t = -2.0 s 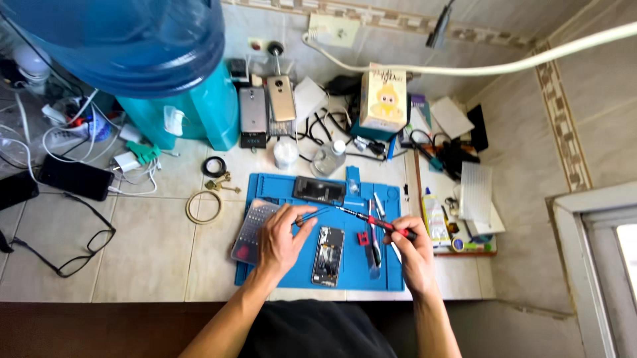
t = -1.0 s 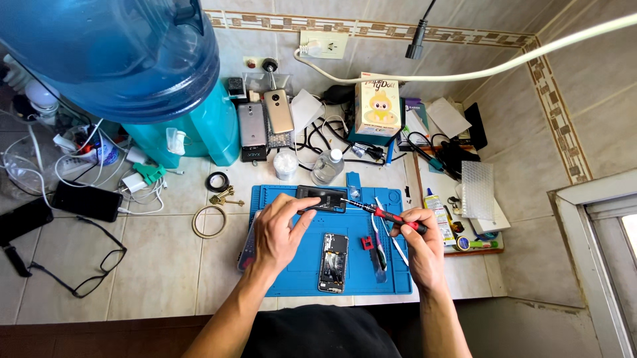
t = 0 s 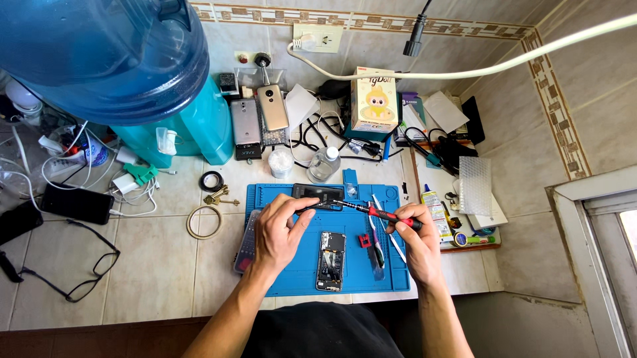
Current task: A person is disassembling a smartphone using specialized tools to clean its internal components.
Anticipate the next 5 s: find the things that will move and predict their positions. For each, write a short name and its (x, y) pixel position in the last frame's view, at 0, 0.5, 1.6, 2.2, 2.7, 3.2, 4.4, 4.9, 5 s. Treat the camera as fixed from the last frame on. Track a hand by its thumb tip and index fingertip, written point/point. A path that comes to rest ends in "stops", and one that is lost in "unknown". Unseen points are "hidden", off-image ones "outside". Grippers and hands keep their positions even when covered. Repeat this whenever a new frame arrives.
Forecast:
red and black precision screwdriver: (378, 213) (379, 214) (381, 217) (363, 233) (357, 238) (363, 232) hidden hidden hidden
dark curved tweezers: (312, 207) (312, 209) (299, 219) (300, 245) (304, 251) (309, 256) (309, 256) hidden hidden
left hand: (311, 210)/(315, 200) (311, 212)/(315, 202) (304, 223)/(303, 220) (303, 248)/(303, 244) (301, 259)/(311, 248) (303, 267)/(316, 259) (314, 267)/(320, 269) stops
right hand: (400, 222)/(404, 219) (399, 223)/(403, 219) (399, 224)/(404, 220) (374, 232)/(375, 228) (363, 233)/(364, 235) (367, 229)/(370, 228) (330, 232)/(337, 234) (321, 243)/(333, 239) (325, 230)/(334, 234)

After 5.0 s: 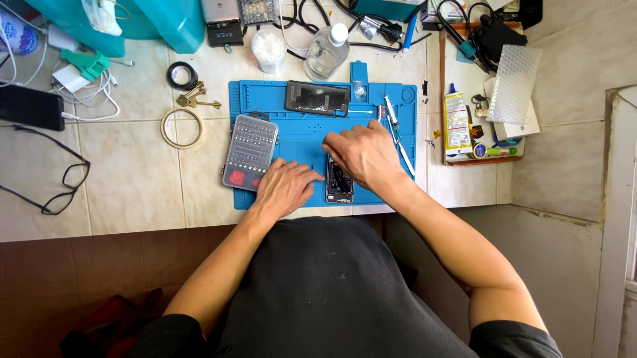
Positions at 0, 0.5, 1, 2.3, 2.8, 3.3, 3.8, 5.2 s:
right hand: (326, 144)/(336, 148) (332, 148)/(337, 147) (333, 154)/(334, 149) (331, 161)/(345, 145) (348, 164)/(343, 147) (329, 155)/(349, 144) (345, 168)/(337, 148) (345, 161)/(337, 140)

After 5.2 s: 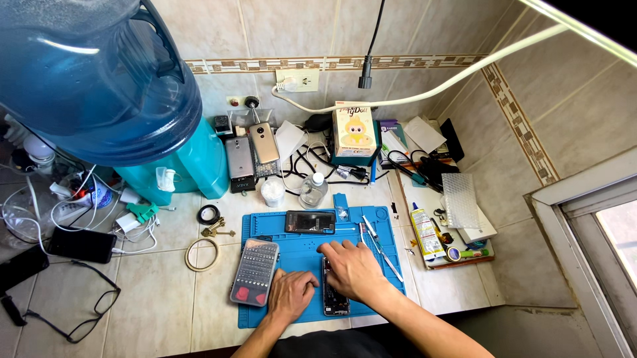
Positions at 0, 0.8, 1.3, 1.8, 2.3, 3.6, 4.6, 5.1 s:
red and black precision screwdriver: hidden hidden hidden (356, 254) (364, 257) (366, 251) stops
left hand: (309, 283)/(315, 286) (309, 283)/(315, 285) (310, 282)/(312, 285) (307, 282)/(310, 276) (296, 289)/(300, 288) (306, 248)/(308, 236) stops
right hand: (332, 269)/(324, 252) (322, 274)/(333, 258) (328, 271)/(334, 256) (364, 256)/(365, 248) (380, 256)/(378, 255) (384, 253)/(386, 251) (391, 249)/(393, 249) (389, 249)/(391, 248)

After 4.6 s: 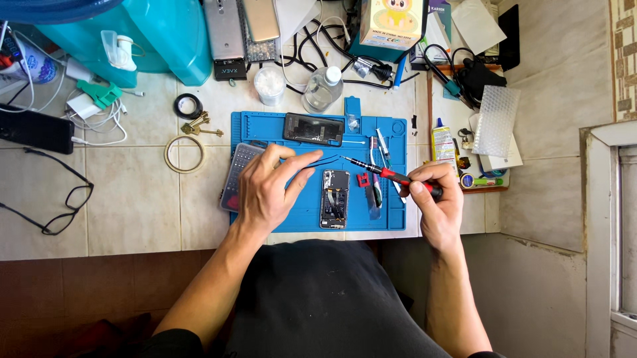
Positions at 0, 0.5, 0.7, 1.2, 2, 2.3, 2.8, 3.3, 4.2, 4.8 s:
red and black precision screwdriver: (391, 176) (389, 175) (389, 174) (389, 176) (396, 176) (399, 161) (366, 199) (364, 198) (370, 172) (372, 173)
dark curved tweezers: (315, 164) (315, 164) (315, 164) (316, 167) (299, 156) (300, 165) hidden hidden hidden hidden
opened smartphone with exposed internals: (334, 199) (334, 199) (334, 199) (334, 199) (334, 199) (334, 199) (334, 199) (334, 198) (333, 183) (336, 187)
black motherboard cover plate: (336, 180) (336, 180) (336, 180) (336, 180) (336, 180) (336, 180) (336, 180) (336, 178) (337, 161) (340, 163)
left hand: (310, 168)/(320, 152) (312, 168)/(320, 153) (312, 168)/(321, 154) (312, 168)/(320, 158) (299, 161)/(297, 157) (295, 174)/(300, 163) (307, 203)/(313, 189) (317, 205)/(317, 187) (313, 179)/(313, 166) (315, 184)/(315, 168)
right hand: (417, 180)/(418, 179) (414, 181)/(416, 179) (414, 180)/(416, 179) (412, 182)/(413, 180) (416, 181)/(417, 180) (411, 183)/(420, 178) (355, 207)/(355, 206) (348, 203)/(353, 199) (345, 186)/(350, 179) (348, 188)/(352, 181)

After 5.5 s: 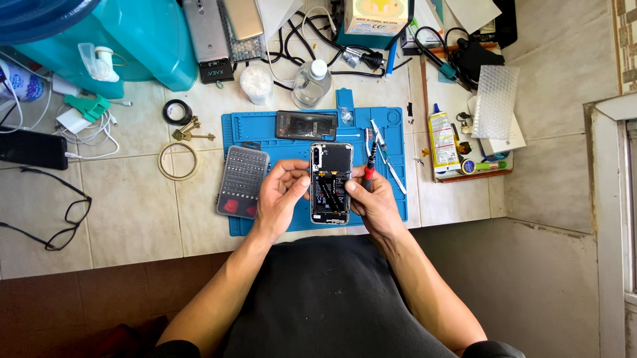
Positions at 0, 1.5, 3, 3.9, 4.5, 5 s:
red and black precision screwdriver: (369, 169) (367, 166) (369, 168) (366, 167) (349, 190) (348, 200)
opened smartphone with exposed internals: (330, 183) (328, 184) (329, 183) (323, 185) (317, 186) (316, 188)
black motherboard cover plate: (332, 157) (332, 159) (332, 159) (324, 160) (319, 161) (319, 165)
left hand: (308, 179)/(306, 164) (310, 181)/(308, 167) (310, 180)/(309, 166) (316, 170)/(321, 168) (296, 171)/(328, 177) (299, 174)/(328, 182)
right hand: (347, 184)/(349, 177) (347, 181)/(347, 173) (347, 179)/(348, 171) (340, 181)/(342, 174) (344, 196)/(345, 189) (351, 176)/(350, 162)

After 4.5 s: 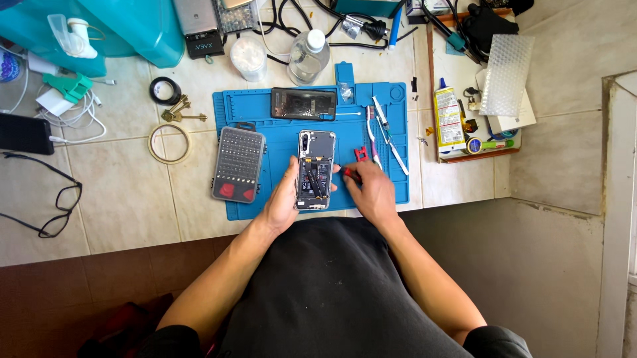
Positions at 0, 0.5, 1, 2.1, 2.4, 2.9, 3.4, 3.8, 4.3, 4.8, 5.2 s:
opened smartphone with exposed internals: (316, 170) (315, 173) (316, 176) (312, 174) (313, 175) (312, 174) (312, 176) (312, 175) (299, 172) (290, 172) (284, 174)
black motherboard cover plate: (317, 144) (318, 148) (317, 150) (312, 149) (314, 150) (312, 148) (316, 134) (318, 131) (361, 126) (349, 149) (326, 122)
left hand: (293, 154)/(328, 160) (297, 157)/(327, 165) (302, 162)/(325, 174) (301, 165)/(324, 177) (302, 168)/(322, 174) (310, 167)/(315, 165) (300, 169)/(322, 171) (299, 170)/(325, 171) (285, 162)/(315, 161) (275, 165)/(300, 162) (268, 167)/(295, 163)
right hand: (344, 179)/(345, 172) (351, 158)/(350, 143) (320, 156)/(318, 136) (318, 157)/(307, 137) (318, 160)/(315, 140) (316, 159)/(307, 142) (331, 138)/(316, 131) (335, 127)/(326, 122) (369, 136)/(369, 135) (354, 156)/(361, 141) (331, 127)/(338, 121)

